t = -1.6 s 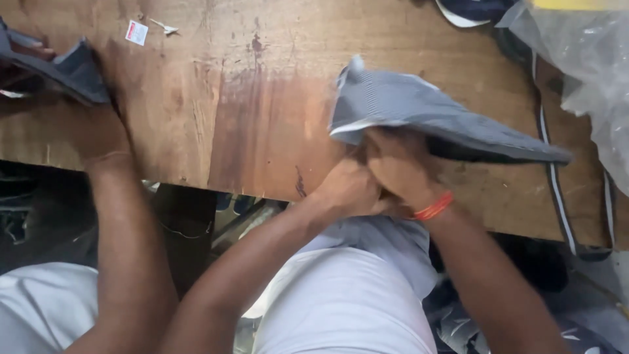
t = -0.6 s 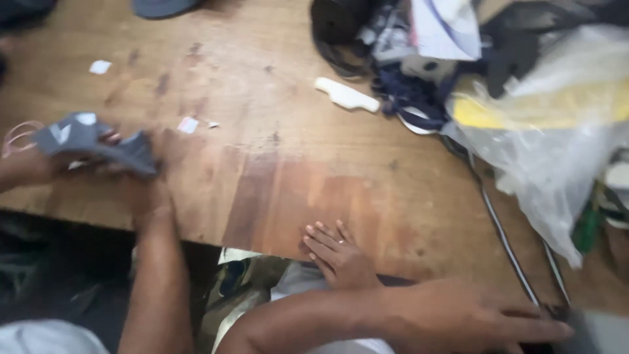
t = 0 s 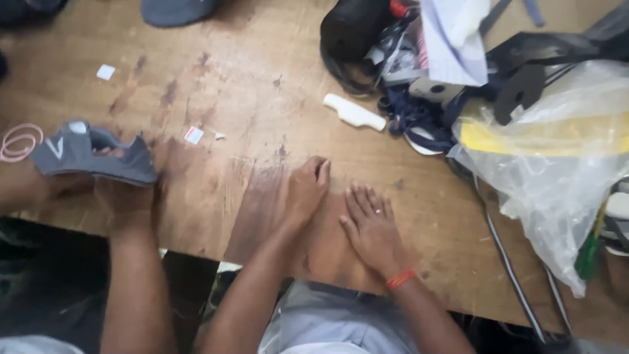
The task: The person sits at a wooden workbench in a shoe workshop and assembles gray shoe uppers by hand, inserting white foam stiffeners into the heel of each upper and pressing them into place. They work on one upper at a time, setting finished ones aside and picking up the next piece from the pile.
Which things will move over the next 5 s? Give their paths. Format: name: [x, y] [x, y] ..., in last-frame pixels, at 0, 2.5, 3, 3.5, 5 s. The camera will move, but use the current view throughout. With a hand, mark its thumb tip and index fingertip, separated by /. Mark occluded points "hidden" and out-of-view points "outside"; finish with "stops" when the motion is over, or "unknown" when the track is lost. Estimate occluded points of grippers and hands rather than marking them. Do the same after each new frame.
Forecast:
gray shoe upper: [179, 10] [245, 68] [221, 171] [221, 171] [380, 129]
gray shoe upper: hidden hidden hidden [241, 13] [278, 89]
gray shoe upper: hidden hidden hidden [320, 2] [254, 5]
left hand: [327, 163]/[327, 162] [274, 47]/[269, 39] unknown

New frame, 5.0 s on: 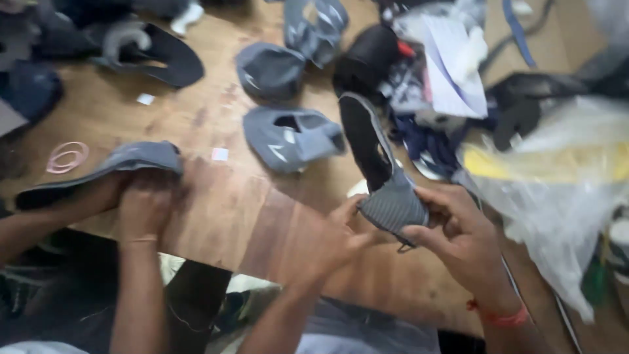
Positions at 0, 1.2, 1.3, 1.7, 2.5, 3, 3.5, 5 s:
gray shoe upper: [383, 177] [334, 250] [334, 241] [276, 237] [359, 273] [364, 261] [389, 252] [387, 201]
white foam heel stiffener: [357, 189] [357, 189] [357, 189] [370, 188] hidden hidden hidden [384, 222]
left hand: [384, 232]/[374, 192] [340, 340]/[367, 309] [342, 331]/[365, 297] [328, 281]/[318, 258] [358, 328]/[370, 314] [380, 323]/[385, 306] [394, 291]/[403, 271] [370, 214]/[373, 207]
right hand: [409, 229]/[418, 191] [414, 341]/[402, 326] [431, 292]/[423, 281] [368, 203]/[372, 178] [479, 246]/[432, 211] [480, 245]/[444, 243] [480, 258]/[463, 238] [388, 222]/[393, 212]

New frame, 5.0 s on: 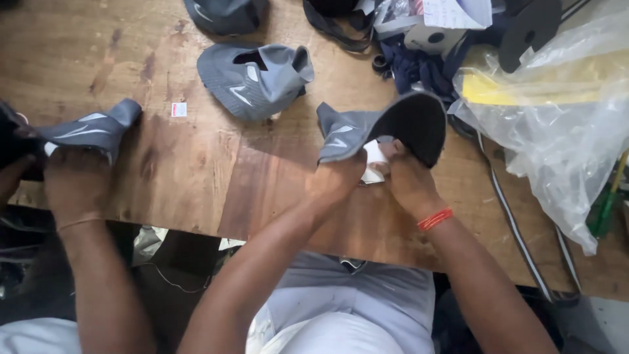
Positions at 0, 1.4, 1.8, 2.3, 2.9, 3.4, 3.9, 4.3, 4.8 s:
gray shoe upper: [378, 130] [391, 108] [411, 131] [383, 149] [395, 146] [387, 115] [380, 131] [392, 114] [381, 135]
white foam heel stiffener: [374, 159] hidden hidden hidden hidden [370, 174] hidden hidden hidden
left hand: [356, 155]/[358, 146] [379, 171]/[374, 151] [380, 174]/[386, 148] [385, 174]/[387, 159] [375, 165]/[377, 151] [361, 146]/[365, 144] [367, 161]/[374, 133] [380, 143]/[385, 130] [362, 164]/[369, 149]
right hand: [375, 163]/[381, 151] [376, 149]/[376, 146] [392, 154]/[388, 153] [392, 159]/[387, 137] [387, 165]/[380, 146] [387, 181]/[379, 161] [386, 168]/[378, 144] [387, 165]/[385, 153] [389, 176]/[382, 152]

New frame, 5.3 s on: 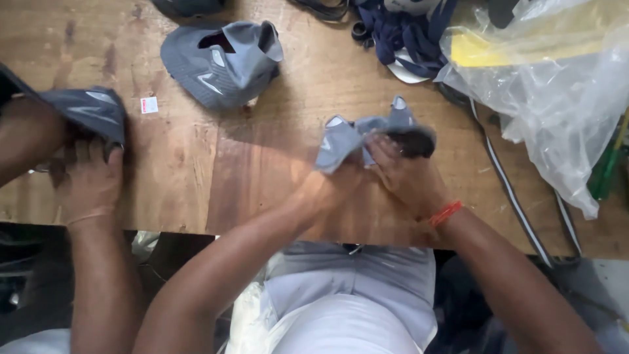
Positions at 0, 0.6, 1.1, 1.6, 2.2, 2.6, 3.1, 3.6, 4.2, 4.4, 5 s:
gray shoe upper: [374, 138] [375, 137] [380, 137] [317, 135] [328, 143] [335, 136] [334, 131] [340, 153] [345, 160] [347, 153] [310, 157]
left hand: [357, 158]/[369, 140] [360, 170]/[368, 163] [356, 166]/[355, 159] [322, 151]/[326, 141] [343, 152]/[352, 133] [354, 129]/[352, 118] [346, 142]/[347, 132] [343, 167]/[343, 144] [336, 186]/[337, 166] [344, 203]/[343, 191] [355, 185]/[353, 155]
right hand: [374, 170]/[369, 142] [382, 156]/[373, 141] [347, 168]/[358, 126] [352, 153]/[350, 143] [361, 165]/[354, 144] [370, 150]/[371, 140] [376, 154]/[369, 136] [348, 191]/[361, 164] [355, 186]/[355, 164] [340, 176]/[334, 156] [352, 144]/[347, 126]

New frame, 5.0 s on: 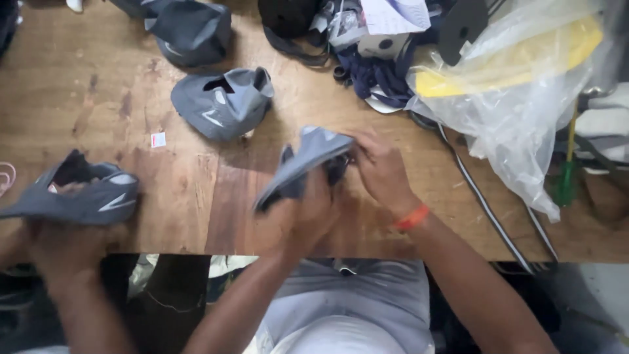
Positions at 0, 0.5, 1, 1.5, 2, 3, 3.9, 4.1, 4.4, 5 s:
gray shoe upper: [307, 165] [380, 156] [380, 160] [381, 155] [380, 152] [372, 164] [386, 144] [378, 146] [384, 156] hidden
left hand: [347, 192]/[345, 166] [338, 171]/[344, 163] [335, 171]/[336, 159] [344, 166]/[352, 150] [349, 175]/[352, 162] [363, 201]/[360, 169] [376, 215]/[346, 212] [371, 214]/[355, 208] [341, 153]/[332, 117] [67, 200]/[57, 206]
right hand: [343, 151]/[338, 136] [358, 167]/[346, 148] [353, 169]/[355, 142] [358, 157]/[356, 137] [365, 152]/[360, 136] [372, 203]/[357, 196] [357, 165]/[345, 155] [350, 178]/[331, 166] [333, 198]/[325, 175] [309, 233]/[302, 214]

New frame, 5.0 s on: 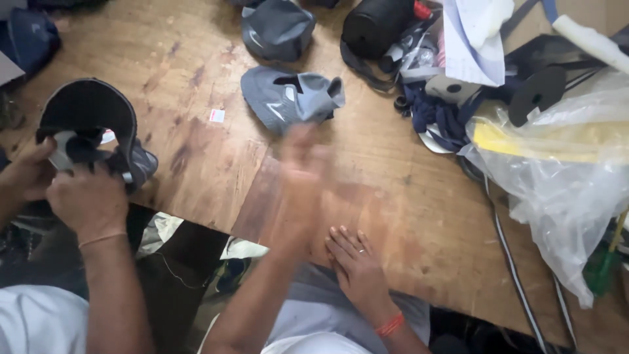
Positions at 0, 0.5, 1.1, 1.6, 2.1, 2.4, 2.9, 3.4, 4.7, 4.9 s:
gray shoe upper: [290, 98] [299, 90] [429, 230] [458, 268] [424, 231] [374, 153] [399, 164] [408, 164] [411, 159] [411, 155]
left hand: [110, 170]/[100, 174] [295, 108]/[296, 104] [391, 281]/[405, 214] [394, 337]/[426, 267] [394, 247]/[407, 218] [389, 193]/[406, 159] [373, 195]/[378, 184] [383, 189]/[380, 184] [394, 206]/[388, 181] [396, 208]/[390, 184]
right hand: [332, 258]/[328, 238] [344, 266]/[340, 248] [422, 269]/[416, 246] [495, 268]/[456, 237] [471, 296]/[483, 270] [419, 269]/[417, 252] [394, 207]/[403, 190] [396, 195]/[407, 188] [395, 172]/[391, 157] [382, 171]/[390, 158]

